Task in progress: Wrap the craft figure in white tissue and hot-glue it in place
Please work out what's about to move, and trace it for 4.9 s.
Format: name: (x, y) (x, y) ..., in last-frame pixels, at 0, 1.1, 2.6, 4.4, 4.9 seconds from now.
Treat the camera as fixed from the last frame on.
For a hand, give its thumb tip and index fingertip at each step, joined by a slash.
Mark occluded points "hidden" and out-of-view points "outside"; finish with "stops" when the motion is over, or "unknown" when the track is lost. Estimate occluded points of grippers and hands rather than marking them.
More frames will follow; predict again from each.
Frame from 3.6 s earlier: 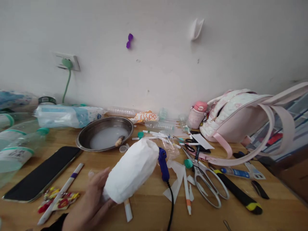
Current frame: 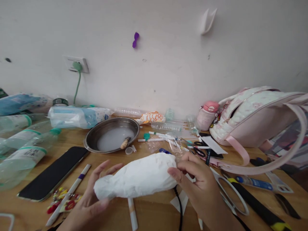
white papier-mache fish figure: (139, 177) (135, 172) (133, 173) (146, 190) (146, 190)
white tissue sheet: (180, 201) (180, 201) (180, 201) (169, 196) (177, 209)
right hand: (169, 168)/(176, 182) (170, 159)/(169, 173) (174, 160)/(170, 165) (176, 176)/(178, 181) (185, 188)/(184, 192)

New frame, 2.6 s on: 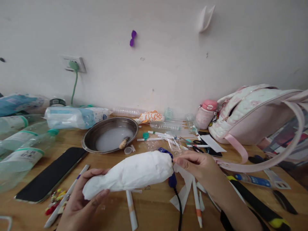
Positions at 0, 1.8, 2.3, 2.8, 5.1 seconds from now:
white papier-mache fish figure: (132, 173) (144, 190) stops
white tissue sheet: (182, 189) (167, 194) (176, 207) (164, 211) (162, 205)
left hand: (109, 185)/(101, 174) (168, 230)/(160, 188) unknown
right hand: (173, 159)/(169, 164) (175, 175)/(176, 180) (185, 187)/(183, 191) (178, 199)/(178, 179) (172, 192)/(169, 192)

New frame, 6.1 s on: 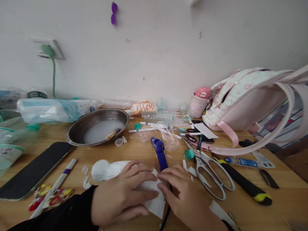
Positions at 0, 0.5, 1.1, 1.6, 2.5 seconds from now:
white papier-mache fish figure: (120, 172) (128, 177) (129, 179) (145, 183) (139, 189)
white tissue sheet: (154, 196) (150, 192) (149, 189) (143, 178) (138, 175)
left hand: (148, 209)/(160, 194) (143, 200)/(153, 170) (140, 193)/(153, 168) (144, 199)/(136, 156) (120, 153)/(137, 146)
right hand: (160, 183)/(154, 178) (156, 190)/(154, 171) (156, 189)/(158, 168) (141, 217)/(154, 171) (139, 221)/(152, 180)

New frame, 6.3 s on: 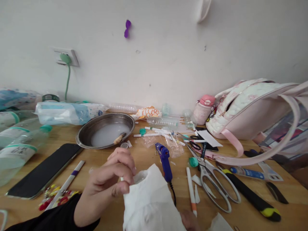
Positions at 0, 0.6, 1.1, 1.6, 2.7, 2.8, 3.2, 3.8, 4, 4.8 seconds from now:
white papier-mache fish figure: (152, 209) (151, 199) (153, 195) (153, 201) stops
white tissue sheet: (148, 191) (146, 183) (150, 177) (149, 181) (149, 179) (150, 179) (149, 179) (149, 180) stops
blue hot glue gun: (164, 160) (164, 160) (164, 160) (164, 160) (178, 168) (177, 168) (176, 167) (176, 170) (176, 171) (173, 177)
left hand: (131, 186)/(131, 190) (136, 168)/(139, 171) (138, 158)/(143, 157) (142, 162)/(141, 169) stops

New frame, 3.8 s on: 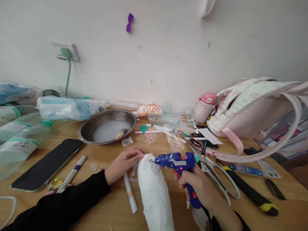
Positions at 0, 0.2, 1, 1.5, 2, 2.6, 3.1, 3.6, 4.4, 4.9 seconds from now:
white papier-mache fish figure: (155, 194) (156, 194) (156, 194) (157, 194) (154, 192) (152, 190) stops
white tissue sheet: (151, 175) (151, 175) (151, 176) (152, 174) (149, 175) (147, 171) stops
blue hot glue gun: (179, 165) (178, 166) (176, 171) (182, 163) (165, 159) (169, 155) (170, 155) (173, 151) stops
left hand: (145, 154)/(142, 163) (145, 154)/(142, 163) (144, 155)/(142, 163) (146, 160)/(145, 162) (144, 155)/(144, 160) (142, 153)/(143, 157) (140, 152)/(141, 156) (140, 153)/(140, 158) stops
right hand: (181, 178)/(177, 177) (181, 180)/(178, 182) (180, 184)/(175, 181) (181, 176)/(176, 175) (169, 171)/(165, 166) (174, 166)/(171, 167) (174, 168)/(171, 169) (176, 164)/(177, 167) (176, 168)/(174, 169) (176, 167)/(174, 169)

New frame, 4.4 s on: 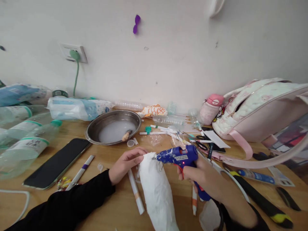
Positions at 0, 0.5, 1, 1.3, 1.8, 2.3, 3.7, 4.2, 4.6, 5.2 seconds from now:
blue hot glue gun: (182, 158) (181, 159) (179, 163) (183, 162) (177, 166) (182, 160) (187, 156) (181, 162) stops
right hand: (184, 173)/(181, 174) (183, 172)/(181, 174) (185, 178)/(182, 179) (186, 178)/(183, 179) (184, 181)/(183, 181) (186, 175)/(182, 176) (189, 169)/(186, 170) (186, 175)/(185, 176) unknown

